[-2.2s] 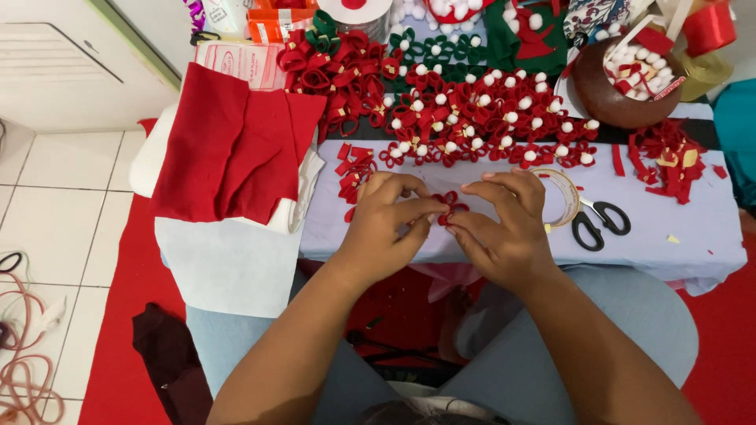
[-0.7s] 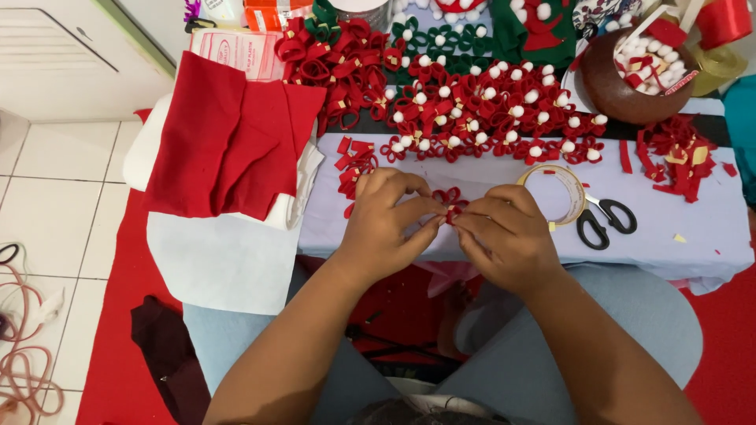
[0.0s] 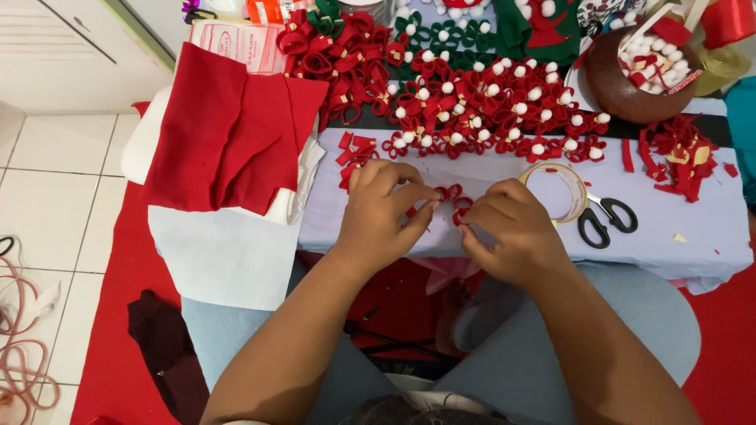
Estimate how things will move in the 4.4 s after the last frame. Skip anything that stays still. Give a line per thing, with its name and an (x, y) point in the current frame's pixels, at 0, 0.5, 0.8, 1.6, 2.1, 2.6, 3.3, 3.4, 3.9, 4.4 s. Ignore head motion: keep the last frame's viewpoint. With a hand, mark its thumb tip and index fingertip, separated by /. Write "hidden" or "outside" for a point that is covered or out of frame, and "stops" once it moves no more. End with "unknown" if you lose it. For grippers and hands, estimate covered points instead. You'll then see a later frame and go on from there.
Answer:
left hand: (431, 203)/(432, 197) (430, 201)/(432, 197) (436, 209)/(433, 209) (439, 212)/(435, 213) (439, 214)/(434, 217) (442, 209)/(436, 213) (443, 222)/(431, 216) (444, 223)/(432, 217) (446, 219)/(436, 218) (445, 217)/(435, 215)
right hand: (459, 214)/(462, 219) (458, 214)/(463, 219) (453, 212)/(459, 219) (459, 224)/(473, 221) (456, 221)/(471, 219) (455, 217)/(466, 218) (469, 213)/(481, 192) (469, 211)/(479, 190) (467, 208)/(479, 198) (467, 211)/(478, 197)

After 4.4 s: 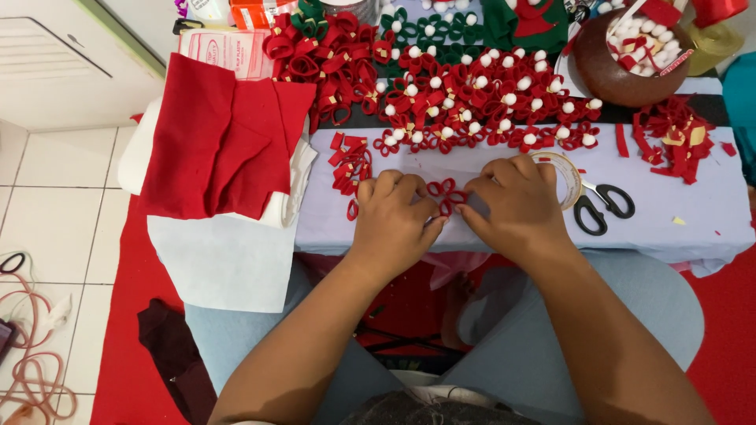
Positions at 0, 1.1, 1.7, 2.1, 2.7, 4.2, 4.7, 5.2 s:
left hand: (440, 215)/(430, 214) (444, 209)/(433, 215) (446, 209)/(432, 214) (420, 198)/(417, 195) (427, 192)/(426, 193) (339, 158)/(355, 144) (343, 160)/(350, 144) (343, 156)/(357, 135)
right hand: (463, 208)/(474, 194) (462, 209)/(482, 202) (465, 206)/(485, 199) (468, 199)/(477, 189) (466, 198)/(472, 186) (453, 204)/(448, 206) (460, 198)/(455, 198) (467, 194)/(461, 196)

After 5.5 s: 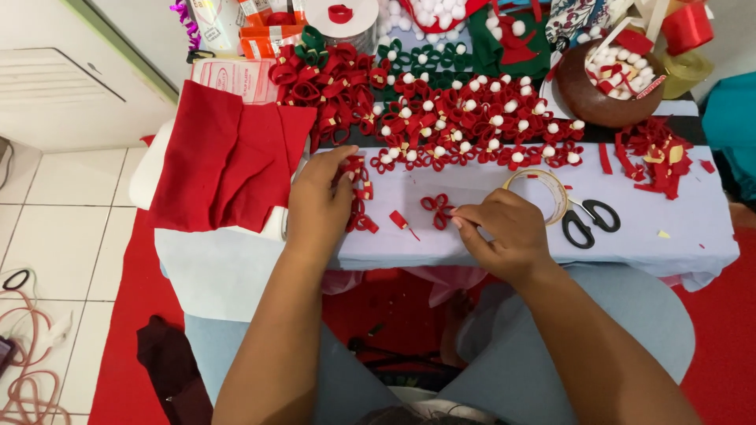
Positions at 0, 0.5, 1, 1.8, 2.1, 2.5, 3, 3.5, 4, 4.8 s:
red felt loop petal: hidden (418, 198) (427, 205) (445, 217) (445, 214) (443, 218) (441, 223) (449, 222) (444, 228) (426, 224)
left hand: (346, 174)/(357, 151) (411, 203)/(419, 193) (403, 212)/(409, 209) (433, 220)/(443, 226) (432, 216)/(449, 220) (438, 218)/(457, 218) (434, 224)/(443, 206) (440, 223)/(445, 211) (429, 219)/(439, 223) (412, 215)/(419, 220)
right hand: (461, 209)/(453, 213) (472, 201)/(469, 203) (471, 203)/(464, 205) (452, 217)/(451, 200) (448, 218)/(451, 208) (445, 217)/(451, 219) (444, 230)/(450, 229) (454, 221)/(458, 226) (452, 228)/(455, 235) (467, 211)/(466, 205)

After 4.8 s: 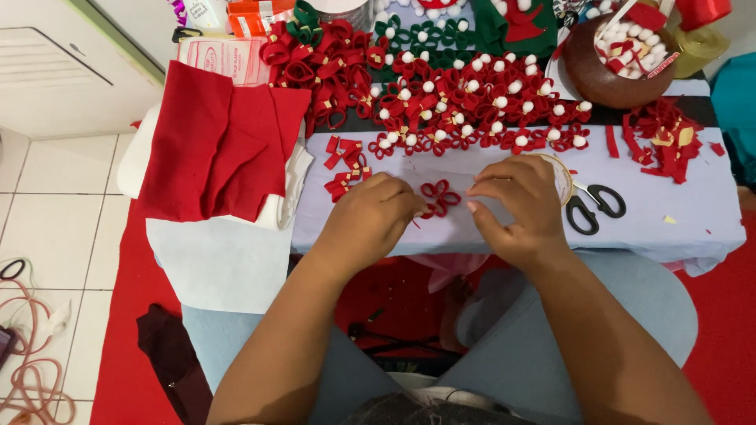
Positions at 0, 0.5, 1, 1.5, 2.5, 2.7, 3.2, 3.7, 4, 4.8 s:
left hand: (412, 203)/(420, 208) (415, 201)/(412, 205) (411, 221)/(414, 207) (425, 222)/(420, 204) (425, 213)/(420, 202) (426, 211)/(420, 202) (412, 222)/(417, 186) (411, 218)/(419, 185) (414, 217)/(421, 188) (418, 212)/(423, 193)
right hand: (470, 198)/(469, 192) (465, 194)/(463, 193) (469, 204)/(473, 192) (448, 223)/(459, 190) (450, 224)/(458, 197) (449, 224)/(458, 198) (451, 222)/(449, 175) (443, 222)/(436, 173) stops

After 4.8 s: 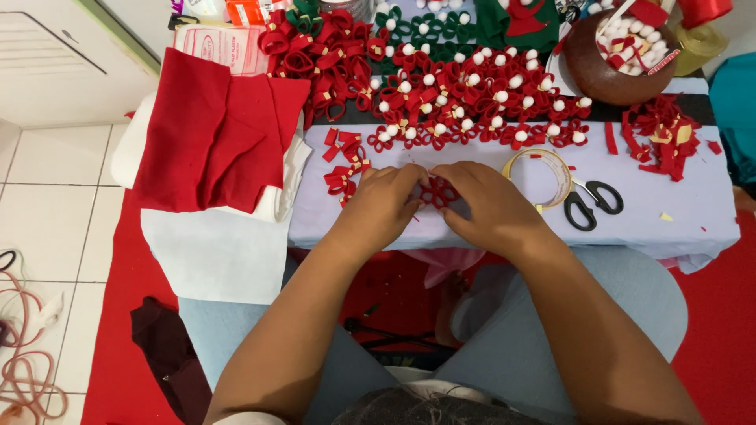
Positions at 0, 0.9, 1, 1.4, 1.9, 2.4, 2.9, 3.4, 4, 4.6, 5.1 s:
left hand: (419, 204)/(424, 184) (423, 203)/(430, 189) (424, 203)/(431, 189) (426, 202)/(431, 189) (413, 202)/(426, 180) (393, 193)/(408, 181) (371, 174)/(385, 163) (363, 161)/(385, 162) (354, 157)/(373, 155) (363, 167)/(375, 155) (363, 170)/(376, 158)
right hand: (442, 209)/(435, 169) (442, 209)/(441, 188) (442, 209)/(440, 188) (442, 214)/(442, 189) (444, 212)/(443, 185) (548, 164)/(547, 149) (528, 189)/(522, 172) (514, 177)/(501, 178) (523, 190)/(513, 185) (614, 137)/(622, 96) (668, 39)/outside

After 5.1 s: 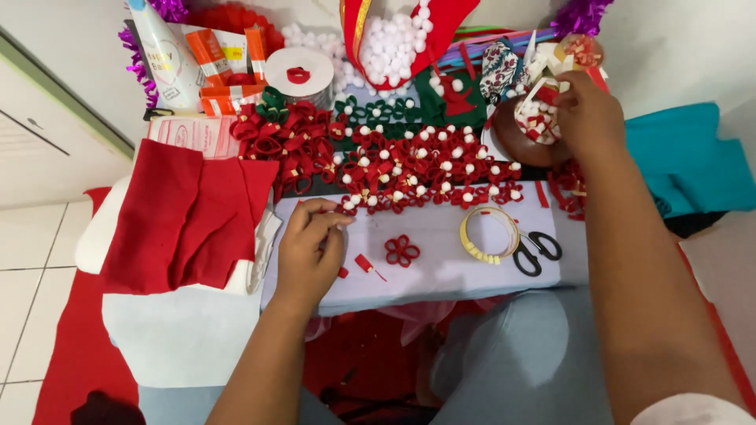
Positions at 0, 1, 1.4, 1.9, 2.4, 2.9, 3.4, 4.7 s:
small white pom-pom: hidden (413, 221) (401, 241) (390, 235) (395, 237) stops
left hand: (338, 231)/(350, 221) (389, 242)/(392, 227) (394, 246)/(393, 238) (390, 239)/(388, 229) (396, 244)/(392, 232) stops
right hand: (568, 115)/(562, 81) (409, 229)/(436, 183) (397, 243)/(408, 221) (411, 244)/(413, 236) (405, 242)/(403, 235) stops

